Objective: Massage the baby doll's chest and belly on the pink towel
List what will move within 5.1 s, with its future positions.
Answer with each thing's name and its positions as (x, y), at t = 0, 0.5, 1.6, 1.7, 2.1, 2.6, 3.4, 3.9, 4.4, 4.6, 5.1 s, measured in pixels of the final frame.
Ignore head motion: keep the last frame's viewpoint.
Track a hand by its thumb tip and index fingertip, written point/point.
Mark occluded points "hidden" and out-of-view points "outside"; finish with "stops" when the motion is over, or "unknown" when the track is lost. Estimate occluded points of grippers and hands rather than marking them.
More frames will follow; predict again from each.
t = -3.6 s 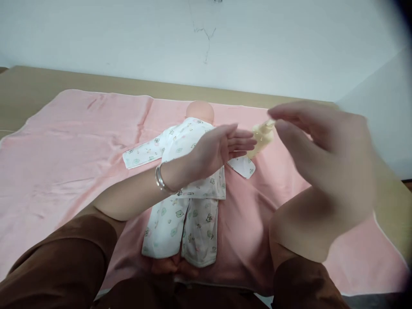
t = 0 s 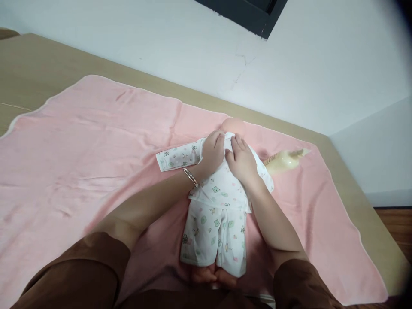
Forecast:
left hand: (222, 134)/(228, 138) (219, 134)/(225, 138) (223, 146)/(225, 140) (224, 146)/(225, 141) (229, 150)/(227, 141) (229, 150)/(228, 144) (230, 150)/(230, 140) (226, 150)/(227, 142) stops
right hand: (228, 151)/(229, 139) (225, 152)/(219, 141) (235, 146)/(239, 145) (234, 145)/(239, 144) (236, 147)/(238, 144) (235, 154)/(238, 144) stops

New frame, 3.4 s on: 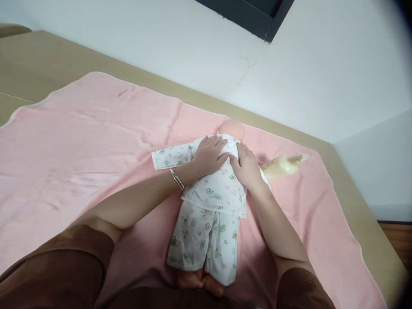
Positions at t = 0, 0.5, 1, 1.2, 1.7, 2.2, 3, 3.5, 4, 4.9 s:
left hand: (227, 153)/(228, 142) (223, 151)/(225, 144) (222, 151)/(225, 143) (222, 152)/(225, 143) (222, 151)/(225, 143) (222, 151)/(225, 143) (225, 151)/(226, 144) (224, 151)/(225, 142) (225, 153)/(225, 153) (223, 152)/(227, 142)

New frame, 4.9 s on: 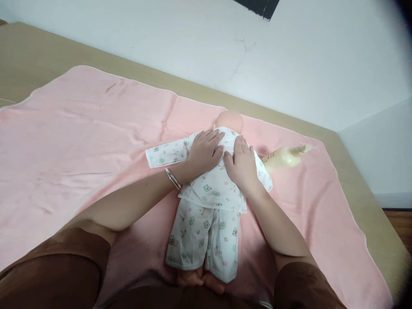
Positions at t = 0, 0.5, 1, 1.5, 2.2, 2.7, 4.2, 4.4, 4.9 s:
left hand: (220, 146)/(224, 135) (222, 144)/(225, 138) (221, 144)/(226, 139) (221, 148)/(227, 143) (220, 148)/(224, 144) (219, 147)/(224, 139) (219, 146)/(224, 136) (220, 145)/(224, 136) (215, 142)/(218, 128)
right hand: (228, 152)/(236, 137) (228, 152)/(235, 137) (228, 152)/(236, 137) (228, 155)/(231, 142) (229, 152)/(234, 143) (228, 151)/(234, 138) (226, 150)/(232, 137) (227, 151)/(233, 136) (225, 157)/(225, 139)

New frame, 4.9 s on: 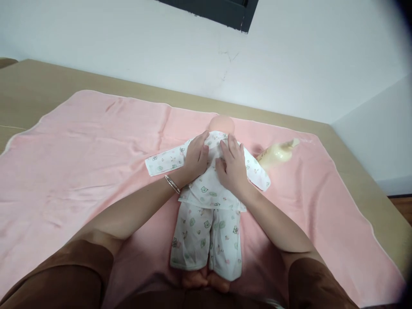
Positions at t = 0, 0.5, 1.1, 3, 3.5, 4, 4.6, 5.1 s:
left hand: (207, 146)/(210, 132) (208, 144)/(211, 134) (243, 182)/(248, 156) unknown
right hand: (219, 159)/(217, 142) (213, 164)/(215, 146) (296, 159)/(294, 137) (228, 213)/(256, 152) (220, 267)/(213, 214) (208, 212)/(214, 172) (218, 202)/(206, 178) (211, 168)/(210, 146)

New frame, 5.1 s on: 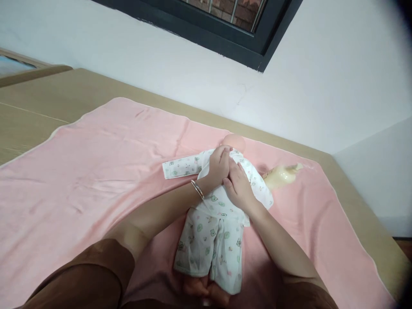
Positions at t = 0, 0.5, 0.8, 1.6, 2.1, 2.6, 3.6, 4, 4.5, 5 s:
left hand: (227, 149)/(232, 152) (228, 154)/(234, 154) (229, 155)/(235, 154) (237, 164)/(239, 156) (229, 163)/(228, 153) (227, 164)/(229, 162) (227, 163)/(230, 155) (226, 163)/(229, 160) (225, 162)/(228, 154) (224, 162)/(228, 155)
right hand: (224, 179)/(225, 160) (223, 179)/(227, 163) (227, 168)/(226, 154) (231, 169)/(232, 155) (237, 164)/(238, 157) (233, 170)/(231, 160) (235, 168)/(235, 155) (233, 169)/(232, 160) (233, 168)/(235, 155) (233, 167)/(234, 155)

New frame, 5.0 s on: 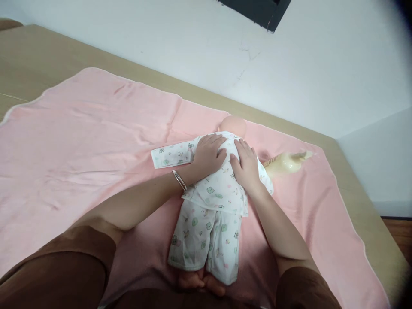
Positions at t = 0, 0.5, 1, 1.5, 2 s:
left hand: (222, 149)/(226, 140) (227, 150)/(231, 141) (227, 150)/(229, 145) (225, 150)/(227, 150) (226, 150)/(230, 143)

